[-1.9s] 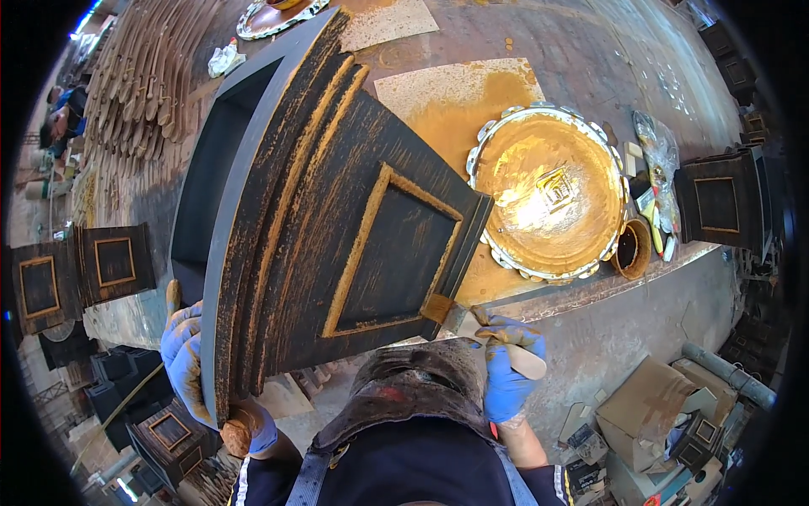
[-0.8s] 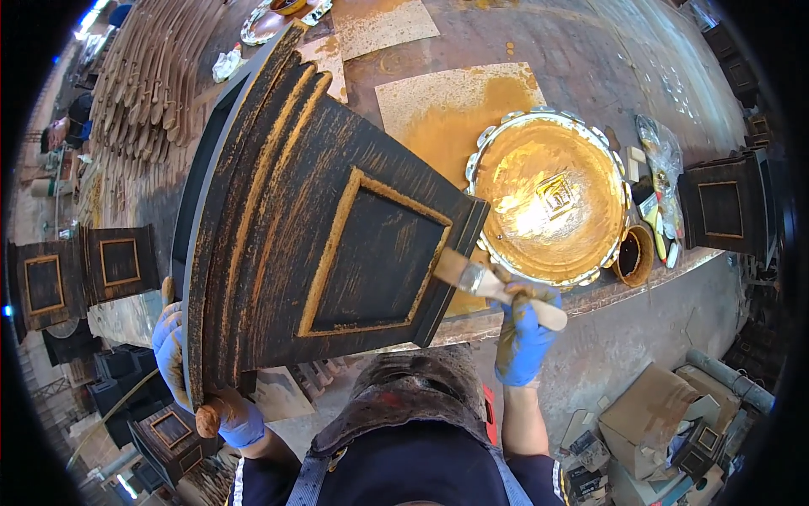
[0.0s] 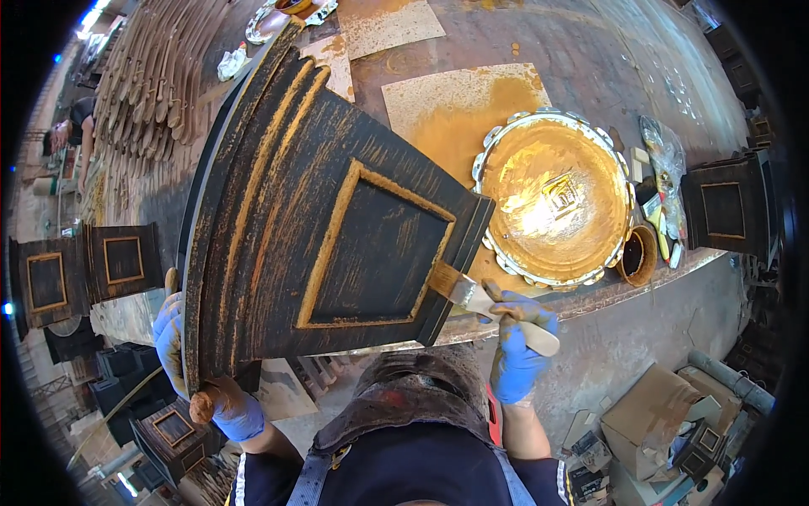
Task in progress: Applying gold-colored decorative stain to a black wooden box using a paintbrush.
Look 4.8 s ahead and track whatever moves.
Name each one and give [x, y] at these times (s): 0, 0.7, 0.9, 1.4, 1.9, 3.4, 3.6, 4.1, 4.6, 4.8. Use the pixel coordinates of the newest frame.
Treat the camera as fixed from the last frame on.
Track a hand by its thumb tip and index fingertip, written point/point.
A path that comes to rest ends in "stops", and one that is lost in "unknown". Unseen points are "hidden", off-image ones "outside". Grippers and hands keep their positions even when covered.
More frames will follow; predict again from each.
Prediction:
black wooden box with gold trim: [334, 223] [331, 223] [331, 222] [333, 224] [335, 225] [306, 241] [317, 221] [308, 218] [320, 223] [319, 222]
wooden-handled paintbrush: [490, 305] [475, 331] [478, 331] [501, 268] [498, 275] [643, 261] [637, 254] [636, 261] [574, 202] [586, 190]
left hand: [198, 414]/[168, 308] [194, 405]/[171, 304] [193, 402]/[183, 312] [195, 406]/[166, 307] [202, 408]/[169, 307] [140, 330]/[142, 288] [155, 344]/[162, 285] [157, 343]/[159, 276] [159, 363]/[156, 282] [158, 364]/[159, 286]
right hand: [501, 326]/[497, 320] [487, 343]/[486, 338] [491, 340]/[488, 333] [521, 280]/[524, 270] [510, 293]/[517, 283] [646, 265]/[649, 261] [639, 261]/[642, 254] [642, 265]/[644, 259] [590, 205]/[590, 196] [590, 204]/[590, 192]

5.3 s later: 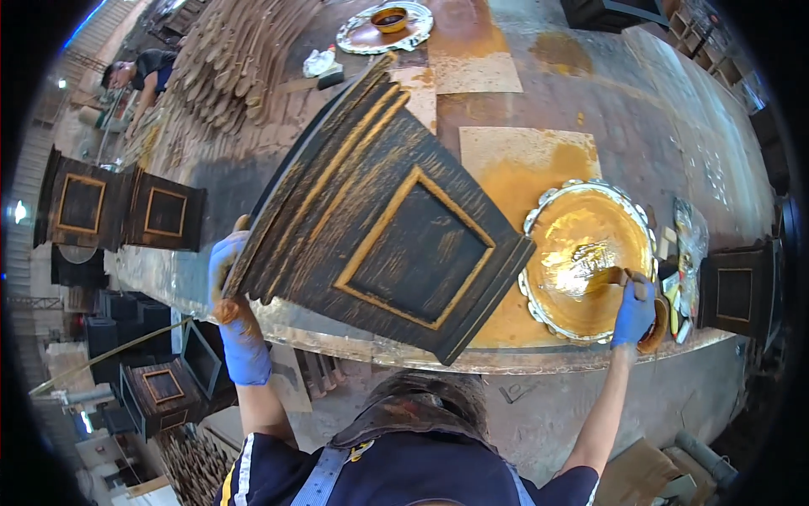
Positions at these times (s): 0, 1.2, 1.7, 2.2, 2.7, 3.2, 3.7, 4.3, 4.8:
black wooden box with gold trim: [386, 225] [379, 232] [360, 262] [361, 263] [364, 259] stops
wooden-handled paintbrush: [623, 280] [609, 317] [569, 303] [520, 287] [521, 289] [516, 282] [511, 291] [505, 303] [505, 314]
left hand: [223, 305]/[240, 239] [293, 264]/[273, 219] [455, 162]/[412, 119] [469, 169]/[426, 126] [473, 174]/[431, 133] [464, 170]/[425, 129] [468, 171]/[426, 126] [464, 163]/[421, 125] [456, 148]/[424, 112]
right hand: [624, 285]/[625, 278] [606, 318]/[610, 310] [600, 315]/[600, 295] [553, 301]/[560, 281] [554, 302]/[559, 281] [549, 299]/[555, 275] [545, 302]/[550, 281] [532, 314]/[542, 295] [527, 326]/[533, 308]

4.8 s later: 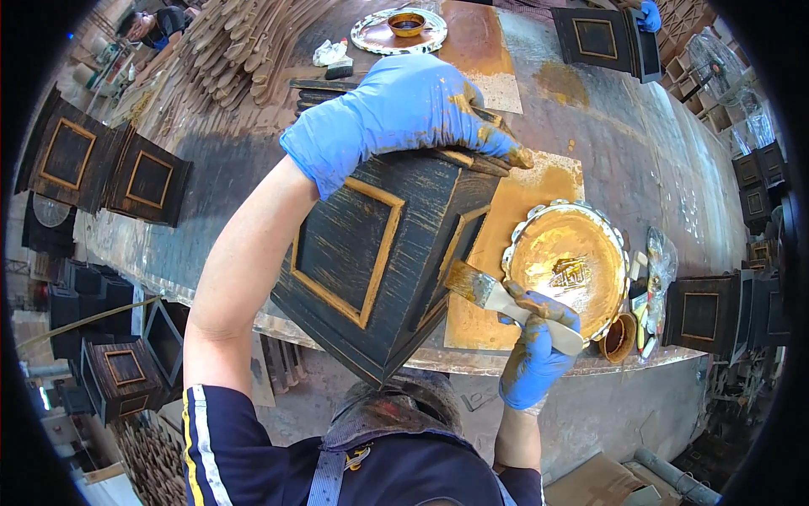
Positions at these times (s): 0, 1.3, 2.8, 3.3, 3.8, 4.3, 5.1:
wooden-handled paintbrush: [512, 306] [480, 337] [511, 270] [487, 304] [474, 348] [467, 323] [487, 257]
left hand: [493, 153]/[462, 116] [491, 141]/[464, 104] [484, 155]/[454, 106] [476, 148]/[445, 109] [471, 144]/[441, 102] [454, 134]/[426, 103] [420, 165]/[398, 125]
right hand: [532, 317]/[536, 303] [502, 349]/[505, 340] [542, 287]/[544, 273] [516, 313]/[512, 303] [499, 346]/[498, 337] [495, 327]/[497, 313] [530, 257]/[525, 239]

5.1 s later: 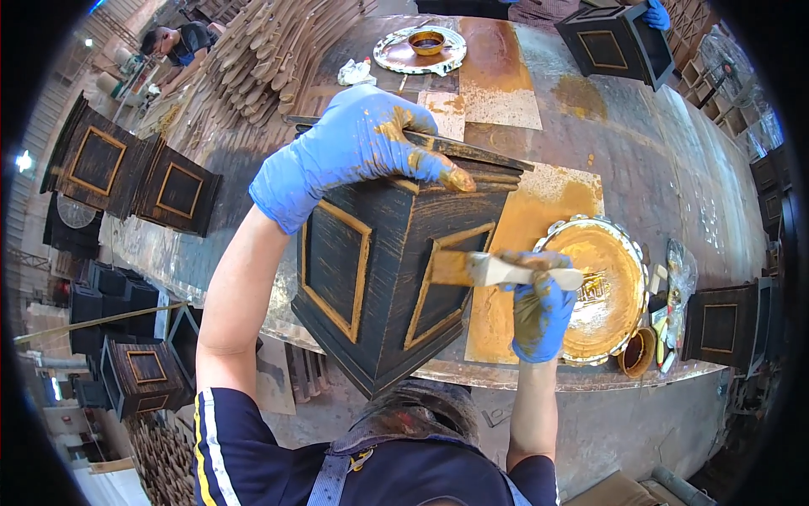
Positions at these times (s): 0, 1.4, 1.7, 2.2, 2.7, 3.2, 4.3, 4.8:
black wooden box with gold trim: [398, 253] [399, 262] [374, 283] [325, 269] [328, 267] [330, 271] [389, 258] [395, 247]
wooden-handled paintbrush: [503, 272] [509, 343] [498, 349] [454, 334] [448, 356] [469, 323] [594, 339] [596, 300]
left hand: [438, 185]/[418, 147] [355, 296]/[290, 228] [312, 401]/[261, 316] [168, 274]/[176, 252] [168, 310]/[175, 259] [193, 299]/[195, 289] [336, 173]/[321, 158] [373, 149]/[356, 144]
right hand: [543, 271]/[540, 254] [536, 352]/[534, 340] [524, 357]/[521, 346] [480, 341]/[475, 330] [473, 356]/[473, 345] [493, 329]/[490, 322] [598, 347]/[603, 339] [595, 307]/[596, 298]

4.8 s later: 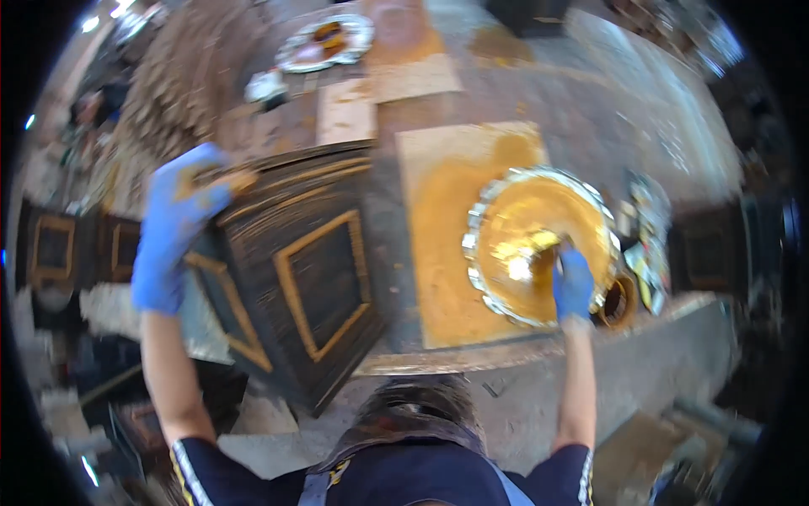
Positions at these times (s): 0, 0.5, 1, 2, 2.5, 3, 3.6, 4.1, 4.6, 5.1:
black wooden box with gold trim: [291, 268] [263, 269] [254, 274] [256, 270] [253, 271] [252, 269] [248, 270] [255, 271] stops
wooden-handled paintbrush: [556, 257] [425, 252] [405, 247] [402, 252] [404, 265] [405, 280] [403, 297] [402, 305] [408, 311] [399, 316]
left hand: [238, 181]/[230, 178] [234, 160]/[225, 163] [234, 167]/[226, 161] [229, 163]/[222, 161] [229, 159]/[223, 162] [228, 155]/[222, 159] [217, 157]/[223, 153] [223, 152]/[223, 152] [210, 150]/[217, 148] [210, 153]/[216, 145]
right hand: [557, 265]/[556, 254] [454, 255]/[453, 242] [428, 251]/[429, 238] [427, 256]/[425, 242] [423, 273]/[426, 256] [422, 287]/[423, 273] [418, 301]/[420, 291] [418, 310]/[414, 299] [422, 317]/[419, 304] [416, 325]/[415, 313]

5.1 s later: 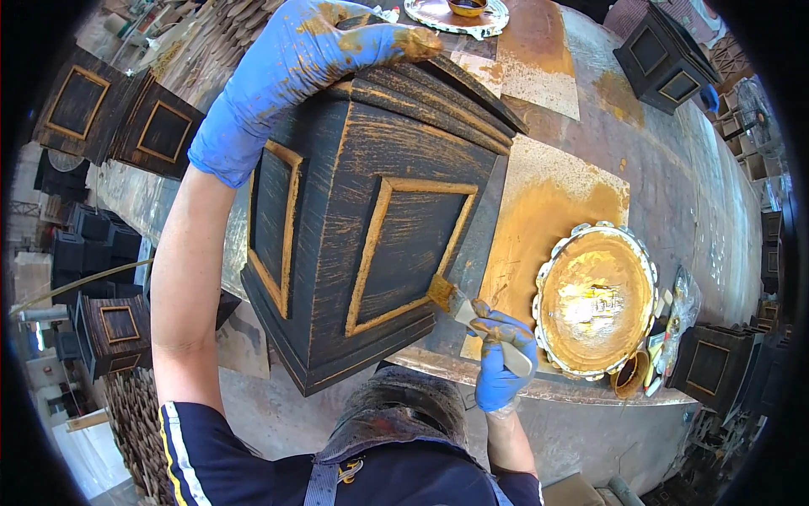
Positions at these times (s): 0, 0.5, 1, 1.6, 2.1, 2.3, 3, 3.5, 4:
black wooden box with gold trim: [367, 220] [366, 217] [367, 215] [376, 216] [381, 211] [382, 210] [364, 216] [365, 192] [389, 148]
wooden-handled paintbrush: [479, 324] [479, 322] [483, 329] [512, 248] [483, 297] [493, 280] [492, 314] [539, 336] [544, 319]
left hand: [390, 42]/[382, 41] [392, 39]/[381, 46] [392, 39]/[383, 53] [367, 46]/[350, 53] [368, 44]/[353, 54] [356, 45]/[358, 41] [326, 53]/[330, 52] [314, 18]/[297, 35] [333, 269]/[270, 225]
right hand: [493, 339]/[498, 327] [493, 333]/[493, 326] [495, 340]/[484, 335] [546, 261]/[542, 243] [517, 301]/[511, 288] [525, 293]/[521, 280] [526, 318]/[519, 305] [569, 347]/[562, 330] [575, 329]/[569, 311]

